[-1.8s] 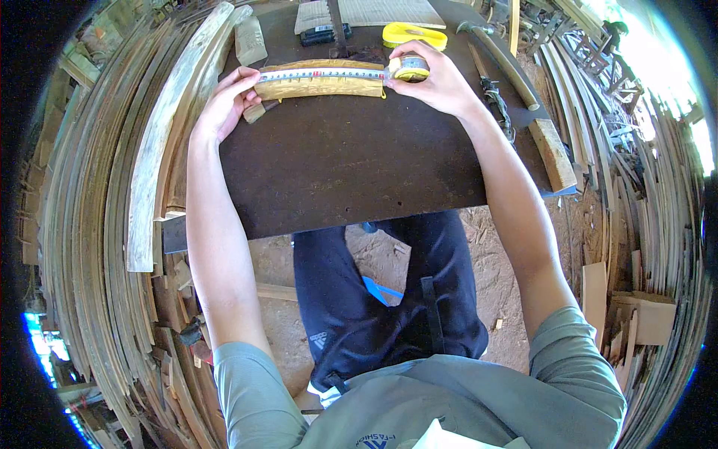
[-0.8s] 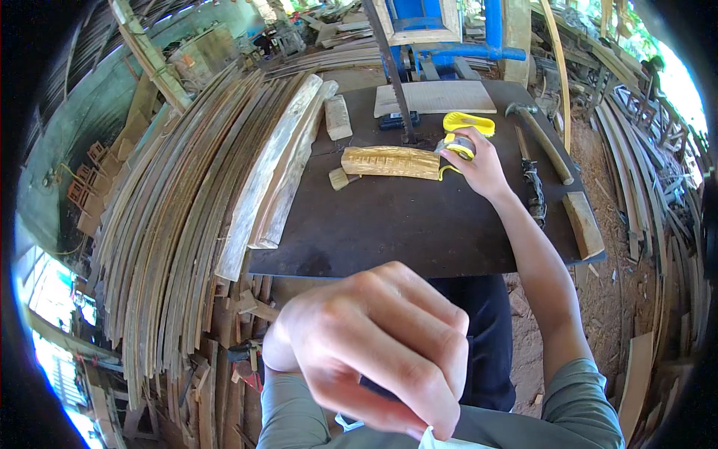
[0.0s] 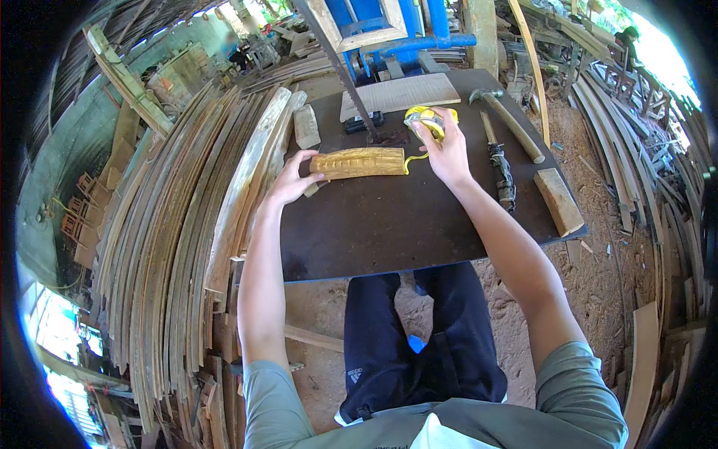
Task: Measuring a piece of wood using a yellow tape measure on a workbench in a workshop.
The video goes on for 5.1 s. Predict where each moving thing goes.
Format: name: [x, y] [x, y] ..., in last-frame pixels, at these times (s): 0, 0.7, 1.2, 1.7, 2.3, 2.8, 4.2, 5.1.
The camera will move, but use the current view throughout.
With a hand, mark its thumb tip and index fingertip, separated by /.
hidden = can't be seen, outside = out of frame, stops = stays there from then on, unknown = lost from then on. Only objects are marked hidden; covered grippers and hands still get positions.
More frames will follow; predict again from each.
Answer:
yellow tape measure: [427, 125] [418, 120] [398, 149] [403, 160] [406, 157] [412, 153] [402, 155] [403, 159]
short golden-brown wood block: [358, 164] [380, 141] [356, 139] [329, 164] [335, 163] [342, 168] [345, 173] [343, 175]
left hand: [326, 177]/[316, 150] [377, 103]/[373, 109] [360, 117]/[345, 110] [277, 146]/[281, 141] [282, 148]/[288, 142] [285, 148]/[293, 144] [297, 154]/[298, 153] [294, 160]/[297, 160]
right hand: [415, 125]/[428, 114] [407, 134]/[421, 103] [391, 160]/[389, 133] [399, 171]/[394, 153] [396, 171]/[394, 149] [400, 161]/[404, 139] [393, 166]/[393, 141] [395, 170]/[394, 146]

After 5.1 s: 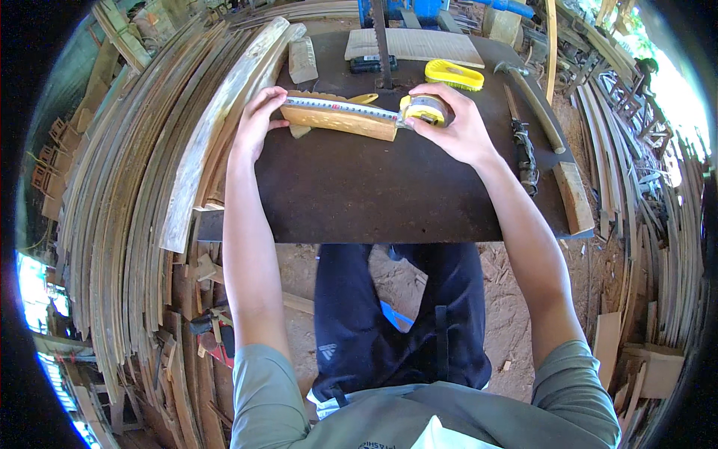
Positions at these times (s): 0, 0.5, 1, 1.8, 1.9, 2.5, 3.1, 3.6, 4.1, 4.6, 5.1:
yellow tape measure: [424, 111] [423, 110] [424, 112] [427, 109] [424, 109] [429, 109] [427, 110] [430, 99] [447, 109] [448, 111] [449, 116]
short golden-brown wood block: [339, 118] [339, 114] [342, 116] [346, 111] [343, 112] [346, 114] [346, 115] [362, 117] stops
left hand: [282, 93]/[286, 93] [279, 89]/[285, 88] [283, 90]/[289, 87] [282, 90]/[288, 85] [280, 91]/[286, 85] [286, 88]/[291, 86] [288, 90]/[287, 90] [306, 94]/[310, 90] stops
right hand: [411, 122]/[415, 94] [408, 123]/[412, 95] [408, 129]/[405, 96] [410, 122]/[406, 96] [408, 123]/[404, 97] [411, 122]/[414, 97] [409, 122]/[416, 98] [414, 109]/[427, 83] [433, 122]/[436, 93] [431, 126]/[435, 98] [435, 121]/[439, 104]

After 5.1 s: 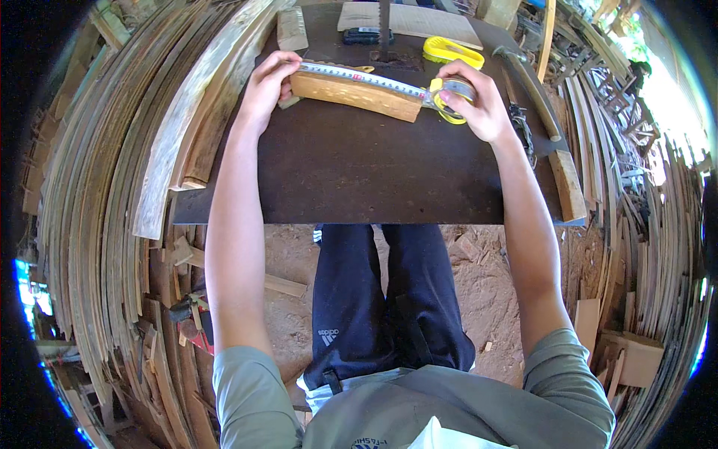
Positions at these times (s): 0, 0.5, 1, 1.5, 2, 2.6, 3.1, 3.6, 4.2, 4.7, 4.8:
yellow tape measure: [452, 94] [452, 97] [459, 82] [452, 80] [468, 88] [473, 64] [467, 59] [512, 177] [476, 184] [534, 188] [533, 195]
short golden-brown wood block: [357, 92] [363, 98] [374, 89] [369, 88] [386, 89] [343, 93] [343, 122] [366, 142] [366, 161] [351, 126] [358, 136]
left hand: [295, 63]/[300, 65] [301, 70]/[303, 68] [309, 63]/[309, 62] [312, 59]/[311, 57] [319, 59]/[319, 56] [306, 86]/[302, 64] [376, 138]/[303, 35] [433, 168]/[410, 94] [388, 219]/[349, 157] [374, 182]/[329, 110] [383, 190]/[347, 112]
right hand: [438, 98]/[442, 82] [443, 87]/[446, 84] [457, 70]/[456, 67] [449, 74]/[456, 63] [456, 85]/[462, 69] [457, 60]/[475, 45] [461, 61]/[474, 43] [493, 209]/[492, 139] [467, 202]/[459, 161] [513, 208]/[538, 169] [512, 212]/[534, 174]

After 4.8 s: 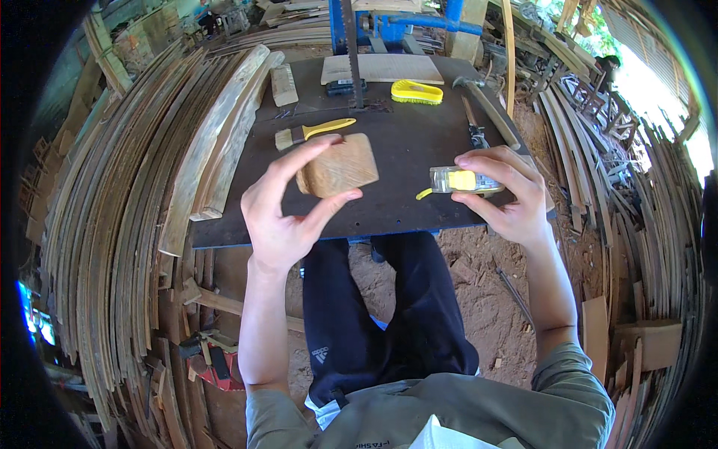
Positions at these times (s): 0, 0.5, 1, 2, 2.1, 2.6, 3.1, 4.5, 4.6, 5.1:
yellow tape measure: [467, 180] [477, 228] [414, 298] [431, 253] [426, 252] [416, 243] [408, 221] [418, 223] [416, 224] [411, 220]
short golden-brown wood block: [340, 166] [370, 193] [361, 173] stops
left hand: [355, 193]/[324, 140] [375, 240]/[375, 226] [369, 297]/[365, 278] [349, 249]/[342, 240] [353, 249]/[346, 241] [358, 236]/[352, 229] [350, 219]/[344, 209] [349, 229]/[346, 222] [350, 229]/[347, 223] [342, 225]/[339, 218]
right hand: [456, 198]/[461, 163] [466, 246]/[479, 209] [404, 310]/[409, 291] [422, 260]/[425, 244] [418, 257]/[421, 244] [412, 249]/[406, 238] [405, 227]/[399, 213] [405, 236]/[403, 210] [406, 237]/[400, 213] [409, 235]/[394, 217]

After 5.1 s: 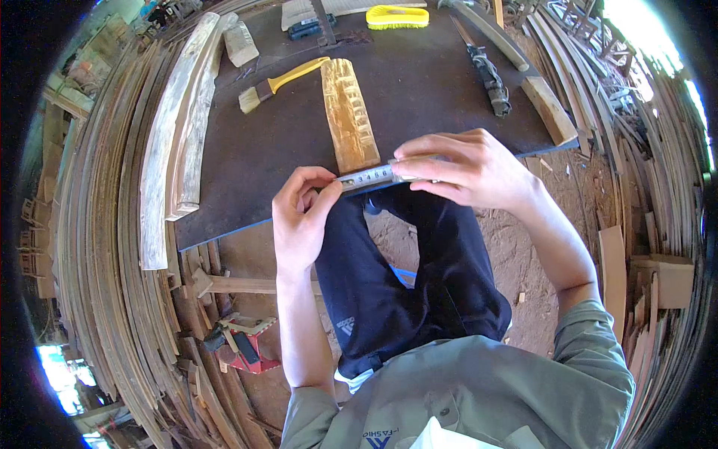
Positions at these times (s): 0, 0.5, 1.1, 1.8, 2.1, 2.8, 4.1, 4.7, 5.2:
right hand: [421, 188]/[400, 169] [430, 181]/[401, 141] [416, 185]/[412, 159] [405, 177]/[410, 160] [407, 168]/[408, 154] [410, 177]/[412, 160] [411, 194]/[418, 165] [423, 191]/[413, 165] [414, 199]/[408, 160]

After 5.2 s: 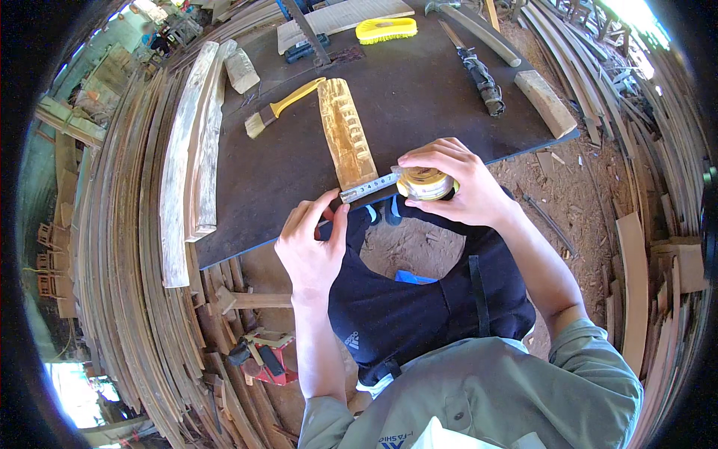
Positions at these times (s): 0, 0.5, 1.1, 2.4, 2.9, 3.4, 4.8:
yellow tape measure: [425, 182] [430, 171] [423, 160] [422, 167] [422, 165] [422, 163] [336, 177]
short golden-brown wood block: [347, 135] [347, 135] [347, 135] [347, 135] [347, 135] [347, 135] [330, 141]
left hand: [341, 208]/[335, 193] [343, 207]/[340, 194] [344, 209]/[340, 199] [343, 215]/[337, 199] [340, 211]/[338, 195] [349, 219]/[341, 207] [361, 194]/[341, 170]
right hand: [414, 204]/[404, 167] [416, 196]/[414, 152] [407, 183]/[411, 149] [407, 193]/[403, 155] [407, 192]/[404, 155] [418, 184]/[402, 156] [356, 178]/[341, 185]

